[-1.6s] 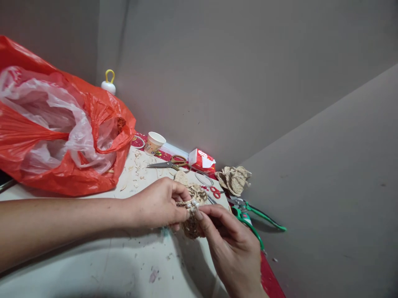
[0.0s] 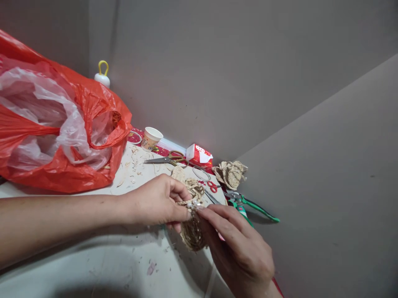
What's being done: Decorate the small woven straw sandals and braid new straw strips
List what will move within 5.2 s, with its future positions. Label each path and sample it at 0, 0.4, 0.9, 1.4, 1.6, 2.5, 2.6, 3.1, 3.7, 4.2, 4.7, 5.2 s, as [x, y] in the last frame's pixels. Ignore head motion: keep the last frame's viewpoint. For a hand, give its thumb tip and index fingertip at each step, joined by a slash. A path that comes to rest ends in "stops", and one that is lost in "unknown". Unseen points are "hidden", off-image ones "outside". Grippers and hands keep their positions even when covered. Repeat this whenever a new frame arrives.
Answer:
left hand: [189, 219]/[190, 211] [186, 221]/[191, 212] [186, 222]/[191, 215] [190, 222]/[193, 212] [191, 222]/[193, 213] [192, 224]/[194, 213] [191, 226]/[193, 215] [187, 228]/[189, 222] [184, 226]/[191, 218] [185, 229]/[191, 219] [186, 225]/[190, 219] [192, 223]/[193, 221]
right hand: [205, 221]/[198, 215] [205, 218]/[197, 214] [209, 226]/[197, 216] [210, 229]/[199, 216] [212, 228]/[199, 217] [218, 235]/[207, 223] [215, 234]/[204, 222] [213, 235]/[196, 223] [208, 236]/[198, 220] [207, 226]/[200, 220] [203, 222]/[198, 216] [200, 215]/[198, 219]

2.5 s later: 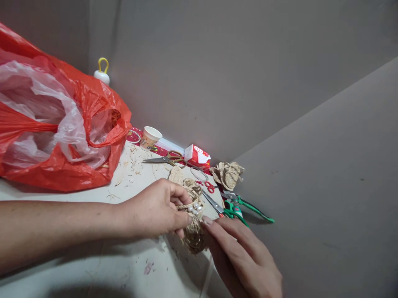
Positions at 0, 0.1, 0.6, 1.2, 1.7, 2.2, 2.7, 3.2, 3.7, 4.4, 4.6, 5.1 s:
woven straw sandal with white pearls: [194, 228] [193, 230] [189, 229] [189, 228] [190, 228] [189, 221] [189, 221] [189, 223] [191, 224] [188, 233] [181, 228] [193, 204]
left hand: [190, 225]/[192, 214] [189, 226]/[191, 215] [185, 228]/[187, 222] [182, 227]/[189, 218] [183, 229]/[189, 219] [184, 225]/[188, 219] [190, 223]/[191, 221] [189, 227]/[191, 224] [192, 229]/[192, 225] [190, 223]/[191, 214] [185, 222]/[194, 217] [186, 204]/[181, 188]
right hand: [215, 235]/[205, 224] [212, 234]/[202, 222] [211, 235]/[194, 224] [205, 236]/[196, 221] [204, 227]/[198, 220] [200, 223]/[196, 217] [198, 215]/[196, 219] [196, 215]/[196, 223] [195, 216]/[201, 221] [212, 214]/[218, 186] [184, 232]/[179, 202] [189, 208]/[183, 206]

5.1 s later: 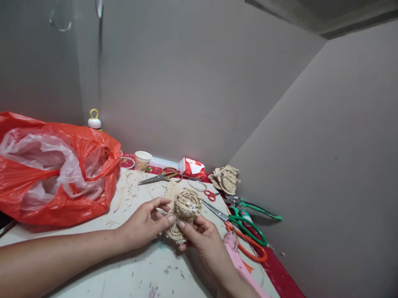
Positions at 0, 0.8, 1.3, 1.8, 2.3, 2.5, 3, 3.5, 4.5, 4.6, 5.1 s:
woven straw sandal with white pearls: [183, 216] [171, 222] [167, 214] [179, 213] [175, 214] [173, 215] [168, 220] [178, 210] [174, 216] [175, 214] [181, 229]
left hand: [175, 217]/[173, 203] [173, 215]/[171, 224] [171, 208]/[171, 215] [176, 221]/[172, 225] [170, 213]/[168, 200] [168, 212]/[167, 198] [162, 213]/[165, 195] [159, 207]/[161, 192] [176, 208]/[176, 224] [177, 209]/[175, 224] [187, 237]/[178, 247]
right hand: [178, 221]/[177, 220] [166, 234]/[168, 241] [168, 232]/[168, 236] [173, 222]/[178, 234] [172, 223]/[176, 233] [172, 223]/[177, 236] [168, 229]/[174, 243] [174, 221]/[181, 234] [171, 248]/[173, 251] [184, 242]/[186, 248] [185, 233]/[180, 235]

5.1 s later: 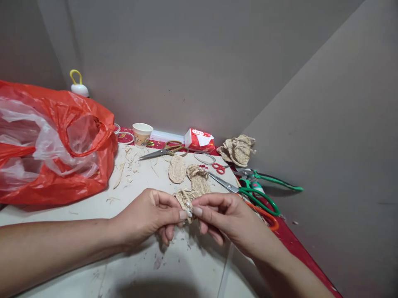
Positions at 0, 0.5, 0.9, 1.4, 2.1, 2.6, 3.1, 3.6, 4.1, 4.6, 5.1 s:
woven straw sandal with white pearls: [186, 206] [186, 210] [187, 208] [186, 209] [186, 205] [184, 203] [187, 200] [190, 197] [189, 208] [173, 190] [183, 189]
left hand: [193, 215]/[183, 224] [195, 214]/[181, 225] [193, 212]/[183, 227] [193, 215]/[181, 226] [187, 198]/[183, 222] [188, 201]/[183, 221] [188, 201]/[182, 219] [191, 204]/[184, 220] [178, 183]/[177, 178] [184, 195]/[184, 189] [175, 194]/[169, 177]
right hand: [190, 210]/[184, 211] [189, 216]/[190, 219] [195, 209]/[192, 220] [191, 213]/[187, 219] [194, 206]/[181, 213] [191, 206]/[179, 203] [188, 214]/[187, 202] [189, 216]/[185, 196] [208, 205]/[199, 192] [189, 202]/[189, 189] [181, 198]/[193, 207]

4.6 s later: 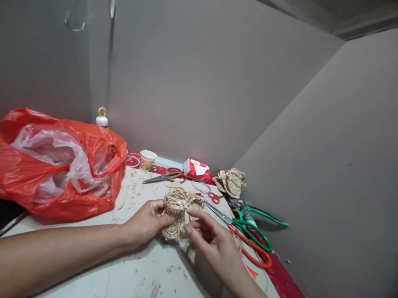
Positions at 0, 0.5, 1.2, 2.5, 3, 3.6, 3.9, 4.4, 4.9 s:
woven straw sandal with white pearls: [175, 213] [184, 213] [198, 199] [235, 181] stops
left hand: [185, 218]/[185, 213] [177, 217]/[173, 202] [166, 210]/[151, 216] [157, 215]/[157, 216] [164, 211]/[166, 217] [168, 224]/[168, 229] [165, 225]/[167, 228] [169, 226]/[174, 227] [171, 232]/[175, 233]
right hand: [188, 226]/[188, 214] [182, 221]/[192, 232] [200, 206]/[206, 212] [217, 223]/[210, 221] [184, 233]/[178, 237] [180, 234]/[174, 229] [187, 233]/[185, 240] [186, 239]/[181, 243] [175, 240]/[167, 231]

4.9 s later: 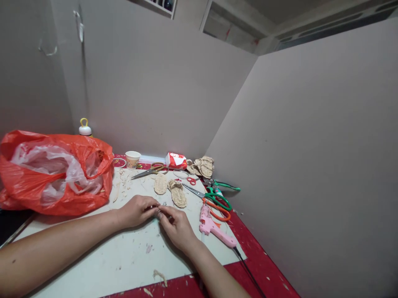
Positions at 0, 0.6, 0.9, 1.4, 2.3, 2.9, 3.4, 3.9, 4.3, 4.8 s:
woven straw sandal with white pearls: [205, 166] [205, 166] [205, 166] [205, 166] [205, 166] [206, 165] [175, 171] [155, 186] [162, 195] [160, 198]
woven straw sandal with red beads: [178, 194] [178, 194] [178, 194] [176, 196] [147, 193] [148, 194] [139, 200] stops
left hand: [157, 209]/[161, 210] [155, 207]/[159, 212] [152, 207]/[156, 212] [151, 201]/[146, 209] [154, 193]/[155, 188] [155, 192]/[156, 192] [149, 182]/[144, 172] [153, 183]/[157, 176] [160, 194]/[165, 186] [161, 192]/[164, 193]
right hand: [161, 214]/[154, 210] [157, 221]/[153, 207] [150, 235]/[151, 207] [181, 187]/[182, 180] [183, 180]/[183, 173] [190, 167]/[192, 166] [181, 187]/[177, 181] [168, 191]/[166, 185] [164, 189]/[162, 195] [164, 193]/[163, 199]

